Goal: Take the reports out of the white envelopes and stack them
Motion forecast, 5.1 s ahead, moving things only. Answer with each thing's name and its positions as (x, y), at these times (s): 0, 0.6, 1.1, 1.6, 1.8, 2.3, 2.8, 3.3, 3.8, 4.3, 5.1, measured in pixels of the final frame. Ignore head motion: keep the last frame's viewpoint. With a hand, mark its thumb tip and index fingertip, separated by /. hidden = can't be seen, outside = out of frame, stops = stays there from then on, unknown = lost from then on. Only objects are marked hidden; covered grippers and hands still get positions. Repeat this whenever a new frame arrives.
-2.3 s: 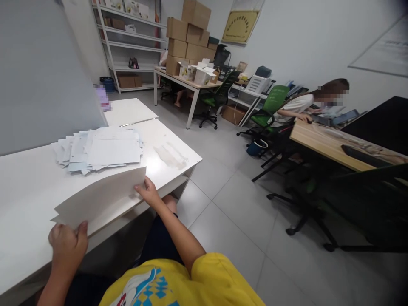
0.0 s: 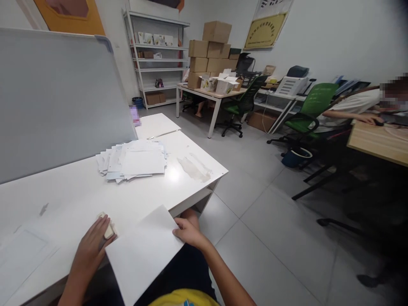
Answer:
plain white paper set: (144, 252) (142, 250) (140, 238) (140, 237) (139, 239) (150, 185) (143, 162) (137, 166) stops
white paper set with faint border: (22, 263) (22, 263) (22, 263) (22, 263) (22, 263) outside outside (40, 270) (90, 239) (112, 233) (132, 219)
cream stapler: (107, 227) (106, 230) (106, 225) (105, 225) (105, 227) (99, 234) stops
left hand: (113, 237)/(111, 218) (108, 239)/(107, 220) (112, 238)/(112, 222) (115, 239)/(112, 223) (115, 239)/(113, 222) (27, 291)/(6, 287) outside/(33, 297) (49, 288)/(50, 273) (93, 263)/(95, 247) (122, 248)/(102, 224) (118, 222)/(121, 222)
right hand: (174, 233)/(167, 228) (171, 228)/(163, 218) (169, 221)/(161, 211) (168, 221)/(161, 210) (169, 220)/(161, 210) (176, 186)/(174, 178) (167, 172)/(173, 163) (124, 232)/(114, 231) (130, 224)/(134, 220) (160, 201)/(155, 199) (178, 200)/(179, 200)

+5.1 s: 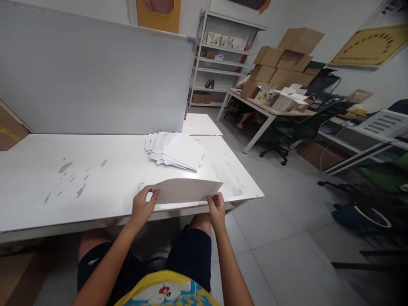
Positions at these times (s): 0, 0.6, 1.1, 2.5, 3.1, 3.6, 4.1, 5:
white paper set with faint border: (185, 191) (161, 228) (166, 218) hidden (181, 153) (180, 154) (178, 150) (151, 154)
stack of white and pale blue papers: hidden hidden hidden hidden hidden hidden (167, 152) (140, 163)
left hand: (157, 190)/(157, 191) (137, 219)/(135, 224) (139, 215)/(133, 202) (140, 187)/(136, 172) (135, 185)/(133, 173) (135, 184)/(131, 173) (133, 183)/(134, 176) (125, 178)/(118, 171)
right hand: (208, 195)/(208, 195) (186, 225)/(186, 221) (190, 216)/(188, 207) unknown

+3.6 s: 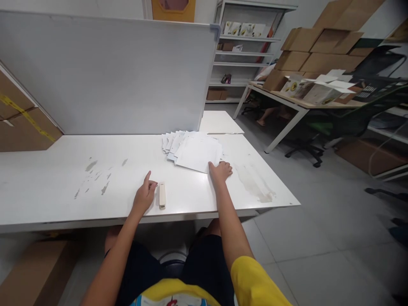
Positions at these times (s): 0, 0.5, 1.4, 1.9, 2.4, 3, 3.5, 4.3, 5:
white paper set with faint border: (199, 153) (197, 149) (171, 153) (148, 169) (151, 165) (149, 161) (150, 152) (162, 158) (169, 159)
stack of white and pale blue papers: hidden (187, 152) (164, 166) (134, 178) (137, 172) (144, 175) (132, 176) stops
left hand: (154, 184)/(151, 172) (153, 182)/(153, 175) (145, 177)/(138, 170) (133, 184)/(127, 177) (127, 177)/(113, 176) (129, 172)/(112, 164) (136, 161)/(126, 156) (146, 172)/(133, 167) (153, 174)/(153, 174)
right hand: (211, 163)/(219, 162) (209, 157)/(214, 154) (185, 160)/(185, 152) (173, 165)/(173, 168) (175, 163)/(172, 166) (174, 160)/(172, 163) (174, 157)/(172, 158) (186, 157)/(186, 154) (187, 160)/(186, 157)

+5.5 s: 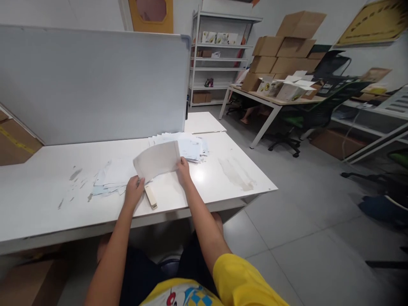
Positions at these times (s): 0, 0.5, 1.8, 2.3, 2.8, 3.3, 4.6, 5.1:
white paper set with faint border: (157, 161) (173, 172) (181, 212) (182, 152) (171, 151) stops
cream stapler: (150, 196) (150, 196) (150, 201) (143, 208) (133, 218) (121, 216) stops
left hand: (145, 180)/(144, 183) (147, 184)/(149, 185) (160, 197)/(165, 193) (160, 202)/(165, 192) (161, 207)/(164, 203) (138, 192)/(140, 187) (122, 189)/(124, 195) (122, 188)/(121, 186)

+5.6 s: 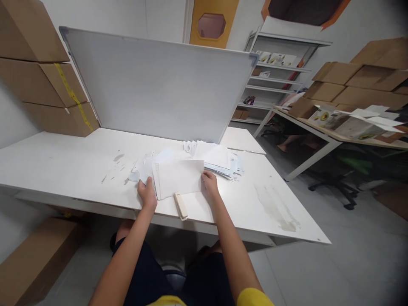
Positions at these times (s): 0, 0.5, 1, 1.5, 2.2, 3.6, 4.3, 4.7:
plain white paper set: (179, 178) (182, 178) (182, 172) (187, 178) (198, 219) (215, 236) (225, 214) (227, 151)
left hand: (150, 177)/(149, 174) (146, 179)/(127, 177) (166, 179)/(158, 169) (167, 179)/(168, 173) (172, 181)/(176, 179) (190, 209)/(201, 198) (189, 203)/(196, 197) (188, 197)/(193, 191)

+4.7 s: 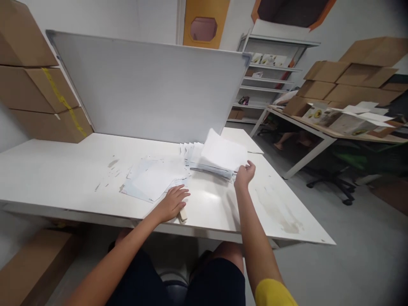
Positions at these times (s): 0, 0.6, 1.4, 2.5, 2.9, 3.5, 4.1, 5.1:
plain white paper set: (224, 153) (216, 161) (220, 160) stops
white paper set with corner mark: hidden hidden (187, 181) (187, 176) (194, 170) (199, 172) (203, 258) (210, 233)
left hand: (186, 203)/(192, 197) (168, 189)/(166, 180) (175, 191)/(175, 180) (168, 171)/(169, 170) (176, 178)/(175, 182) (176, 182)/(180, 172) (184, 189)/(187, 179) (191, 221)/(199, 214)
right hand: (242, 167)/(248, 161) (232, 174)/(234, 169) (204, 186)/(202, 175) (207, 177)/(209, 167) (211, 175)/(210, 172) (212, 175)/(209, 173) (232, 262)/(226, 253) (239, 241)/(235, 230)

